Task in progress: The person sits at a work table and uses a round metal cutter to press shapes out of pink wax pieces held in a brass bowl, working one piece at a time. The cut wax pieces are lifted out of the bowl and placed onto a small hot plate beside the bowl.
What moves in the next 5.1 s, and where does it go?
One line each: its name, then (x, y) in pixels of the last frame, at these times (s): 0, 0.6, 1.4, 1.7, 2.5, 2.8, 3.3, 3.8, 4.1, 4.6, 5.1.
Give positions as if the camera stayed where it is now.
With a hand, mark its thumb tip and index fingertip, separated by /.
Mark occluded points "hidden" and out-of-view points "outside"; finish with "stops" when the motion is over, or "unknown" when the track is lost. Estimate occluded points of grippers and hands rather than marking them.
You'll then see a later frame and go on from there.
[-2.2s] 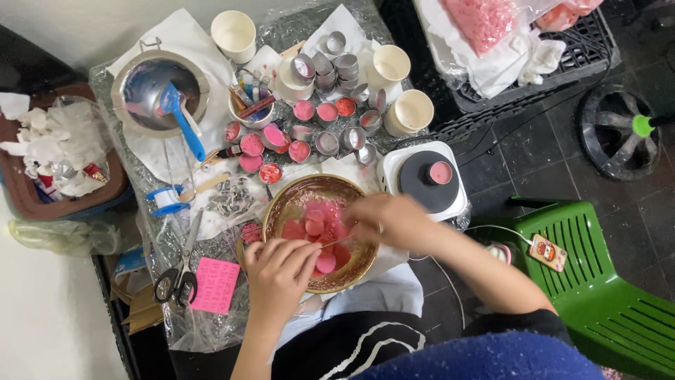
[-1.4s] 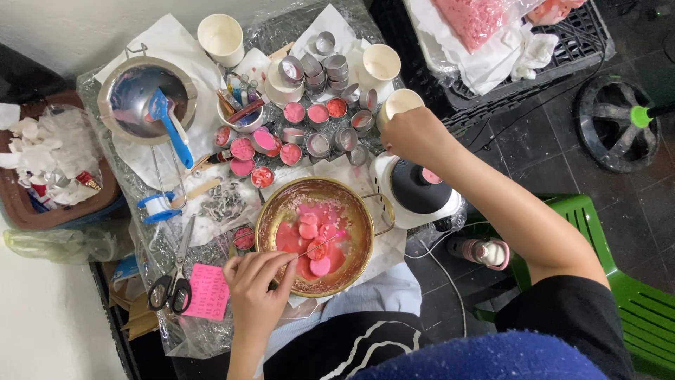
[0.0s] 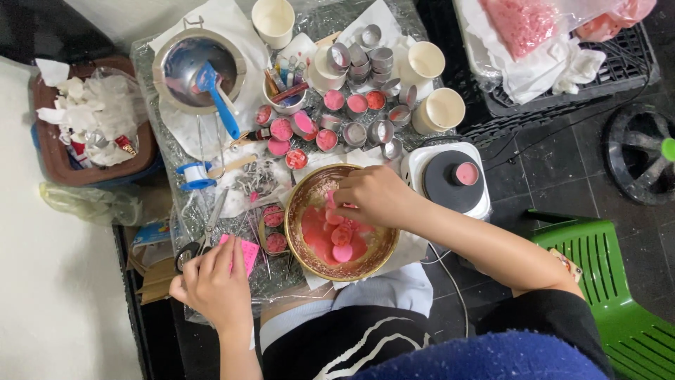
small flat metal blade: hidden hidden hidden (328, 216) (384, 219) (392, 232) (399, 235) (402, 237) (403, 237) (403, 240) (403, 243)
left hand: (235, 241)/(230, 238) (258, 229)/(256, 219) (254, 236)/(246, 237) (323, 217)/(317, 216) (380, 274)/(350, 198) (386, 284)/(350, 190) (382, 281)/(343, 187) (381, 281)/(342, 189) (382, 282)/(342, 188) (384, 268)/(354, 194) (381, 246)/(383, 236)
right hand: (338, 215)/(342, 204) (352, 222)/(347, 212) (335, 235)/(322, 208) (347, 230)/(342, 232) (413, 235)/(397, 218) (423, 253)/(404, 231) (428, 257)/(408, 233) (434, 263)/(414, 236) (437, 262)/(414, 236) (423, 251)/(415, 239) (418, 250)/(410, 239)

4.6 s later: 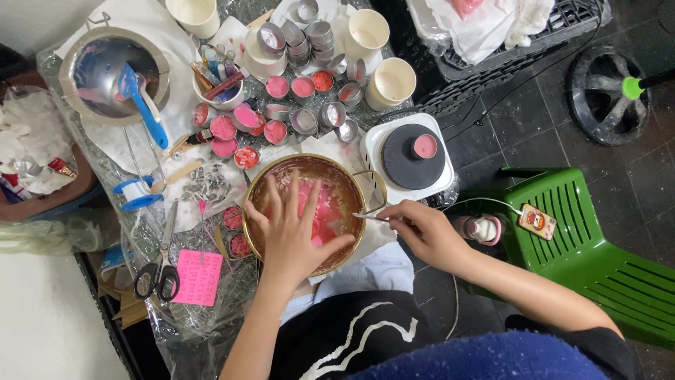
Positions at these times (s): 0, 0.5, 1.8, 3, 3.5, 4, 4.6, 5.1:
small flat metal blade: (369, 217) (369, 221) (419, 121) (409, 121) (407, 122) (404, 122) (396, 124) (406, 124)
left hand: (355, 249)/(313, 178) (346, 227)/(346, 217) (312, 213)/(307, 203) (314, 210)/(301, 186) stops
right hand: (392, 226)/(382, 215) (385, 226)/(375, 216) (429, 124)/(428, 118) (419, 119)/(423, 114) (418, 120)/(420, 116) (414, 121)/(419, 117) (406, 121)/(410, 117) (418, 121)/(423, 116)

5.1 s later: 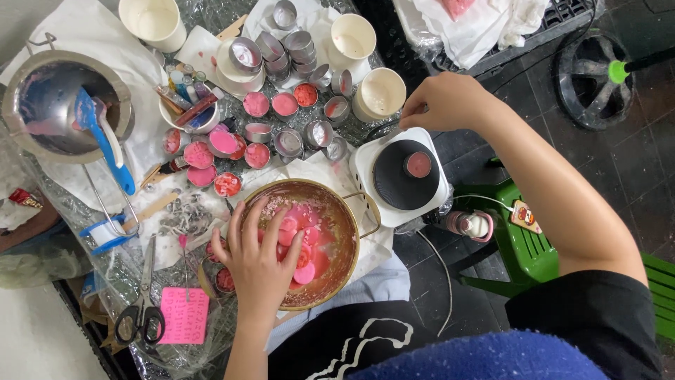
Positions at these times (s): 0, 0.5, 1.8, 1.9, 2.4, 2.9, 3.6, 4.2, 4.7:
small flat metal blade: (392, 131) (380, 131) (375, 142) (372, 145) (354, 188) (335, 261) (320, 293) (319, 224) (318, 194)
left hand: (298, 235)/(284, 213) (297, 236)/(282, 215) (296, 237)/(282, 214) (295, 237)/(281, 215) (295, 238)/(287, 227) (305, 280)/(302, 274) (294, 299)/(290, 293) (270, 281)/(260, 284) (254, 152)/(229, 127)
right hand: (405, 128)/(410, 121) (393, 125)/(397, 120) (384, 136)/(387, 133) (381, 138)/(383, 136) (375, 181)/(370, 175) (352, 262)/(351, 253) (329, 294)/(322, 285) (337, 234)/(333, 223) (323, 216)/(320, 211)

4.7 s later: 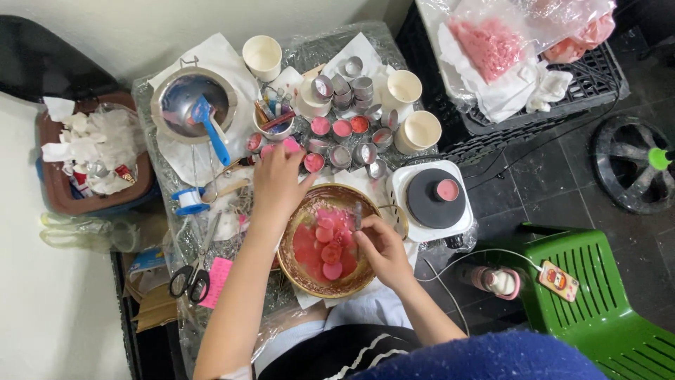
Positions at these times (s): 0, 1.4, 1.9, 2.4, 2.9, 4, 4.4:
small flat metal blade: (358, 217) hidden (353, 186) (304, 155) (341, 185) (339, 229) (330, 236)
aluminium tealight tin with pink wax: (313, 163) (304, 181) (285, 221) (293, 235) (307, 232) (320, 243) (320, 245)
aluminium tealight tin with pink wax: (317, 146) (319, 178) (327, 203) (309, 169) stops
left hand: (315, 175)/(301, 153) (315, 195)/(309, 166) (286, 238)/(286, 205) (299, 251)/(295, 222) (322, 244)/(313, 212) (337, 245)/(310, 236) (334, 245)/(307, 241)
right hand: (358, 236)/(357, 232) (328, 199)/(341, 164) (326, 219)/(350, 202) (312, 176)/(313, 155) (348, 194)/(344, 209) (358, 238)/(353, 228) (348, 249)/(344, 236)

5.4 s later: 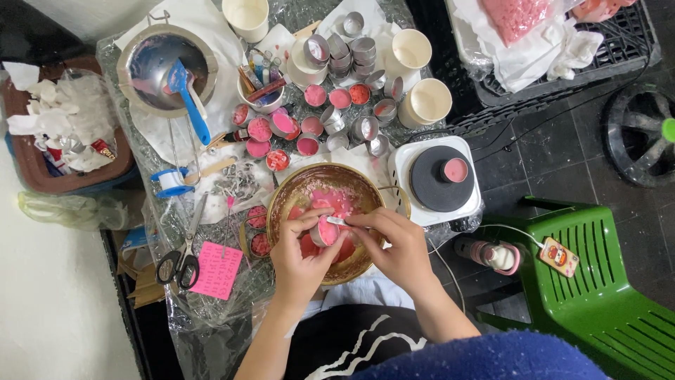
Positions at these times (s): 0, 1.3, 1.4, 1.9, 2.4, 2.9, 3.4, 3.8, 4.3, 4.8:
thin metal pin with pink head: (229, 214) (229, 214) (229, 214) (229, 214) (229, 214) (229, 214) (229, 214) (229, 214) (288, 216) (344, 217)
small flat metal blade: (339, 222) (348, 217) (350, 217) (353, 209) (332, 219) (335, 224) (274, 206) (243, 201) hidden hidden
aluminium tealight tin with pink wax: (325, 232) (325, 236) (326, 236) (327, 230) (320, 225) (313, 223) (206, 232) (217, 243) (241, 250) (320, 223)
left hand: (345, 233)/(313, 222) (336, 243)/(328, 221) (336, 246)/(328, 221) (328, 239)/(319, 217) (332, 237)/(312, 209) (320, 237)/(308, 208) (223, 239)/(197, 217) (234, 229)/(217, 231) (257, 231)/(248, 230) (333, 237)/(317, 207)
right hand: (354, 233)/(350, 219) (337, 228)/(343, 216) (342, 225)/(345, 217) (349, 222)/(351, 210) (344, 226)/(335, 213) (346, 229)/(347, 222) (292, 204)/(282, 196) (261, 187)/(249, 187) (266, 231)/(239, 215) (360, 227)/(351, 215)

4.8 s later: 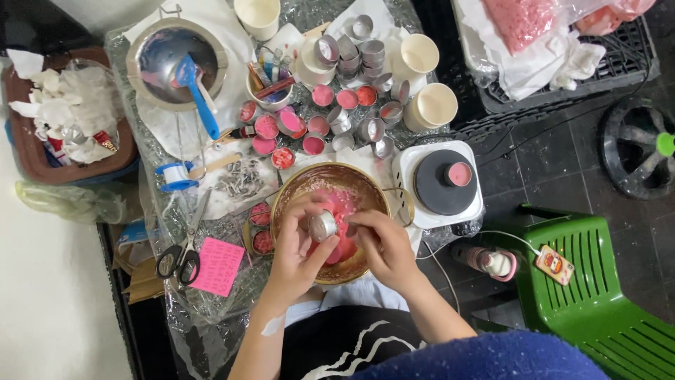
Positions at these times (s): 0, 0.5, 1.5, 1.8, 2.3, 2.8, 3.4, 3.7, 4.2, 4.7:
thin metal pin with pink head: (346, 220) (343, 227) (338, 242) (338, 237) (342, 246) (340, 240) (348, 223) (351, 215) (338, 220) (343, 246)
left hand: (335, 239)/(321, 209) (338, 241)/(323, 207) (335, 245)/(317, 207) (331, 241)/(315, 209) (336, 249)/(325, 216) (332, 241)/(323, 212) (334, 238)/(319, 209) (327, 242)/(306, 211) (323, 249)/(312, 214) (329, 253)/(317, 210)
right hand: (361, 229)/(353, 218) (350, 239)/(347, 233) (349, 244)/(347, 236) (349, 239)/(349, 232) (360, 249)/(354, 241) (355, 245)/(344, 237) (368, 233)/(360, 221) (368, 238)/(337, 208) (365, 234)/(347, 216) (355, 251)/(349, 241)

